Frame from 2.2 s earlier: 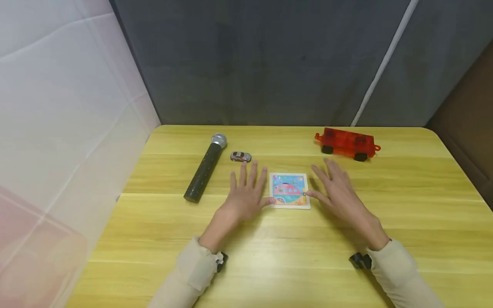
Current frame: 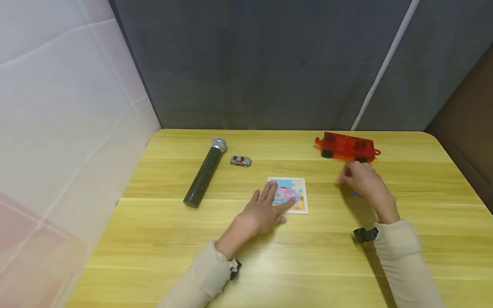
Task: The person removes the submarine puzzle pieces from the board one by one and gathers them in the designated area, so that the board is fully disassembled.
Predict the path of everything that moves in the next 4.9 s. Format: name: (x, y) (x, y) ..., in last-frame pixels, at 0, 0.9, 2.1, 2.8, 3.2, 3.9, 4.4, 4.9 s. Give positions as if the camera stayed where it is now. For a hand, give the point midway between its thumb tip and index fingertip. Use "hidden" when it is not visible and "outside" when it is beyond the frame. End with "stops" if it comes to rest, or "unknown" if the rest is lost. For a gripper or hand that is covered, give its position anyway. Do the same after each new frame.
blue edge puzzle piece: (287, 184) (287, 180) (331, 188) stops
blue and lilac corner puzzle piece: (277, 183) (277, 183) (277, 183) (276, 184) (280, 183) (316, 187) hidden hidden
right hand: (327, 181) (284, 179) (310, 179) (268, 182) (272, 177) (305, 181) (287, 196) (288, 196)

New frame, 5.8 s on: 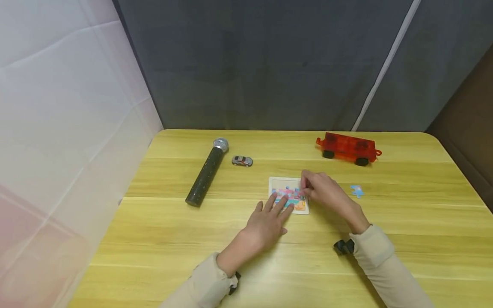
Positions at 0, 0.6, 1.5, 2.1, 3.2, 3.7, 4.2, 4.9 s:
pink and blue submarine tail puzzle piece: (300, 194) (356, 206) (361, 209) stops
pink center puzzle piece: (290, 193) (290, 193) (290, 193) (288, 193) (340, 204) stops
right hand: (291, 190) (343, 201) unknown

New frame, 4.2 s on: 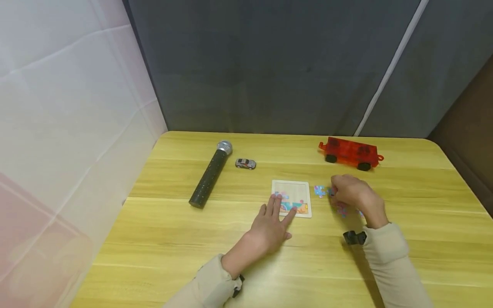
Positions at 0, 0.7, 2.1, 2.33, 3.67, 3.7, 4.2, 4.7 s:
pink and blue submarine nose puzzle piece: (282, 197) (281, 197) (322, 205) stops
orange corner puzzle piece: (303, 209) (303, 209) (303, 209) (303, 209) (344, 216) (348, 218) (372, 231) (372, 229)
right hand: (315, 195) (272, 195) (312, 201) (309, 200) (326, 209) (331, 211) (360, 223) (318, 209)

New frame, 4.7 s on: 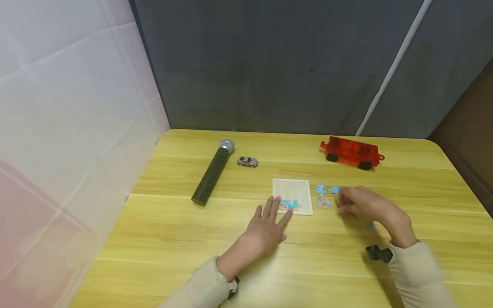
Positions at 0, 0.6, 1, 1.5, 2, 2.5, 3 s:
turquoise and orange edge puzzle piece: (293, 204) (291, 205) (322, 205) (346, 224) (350, 226) stops
right hand: (320, 208) (284, 203) (312, 202) (338, 217) (343, 215) (308, 208) unknown

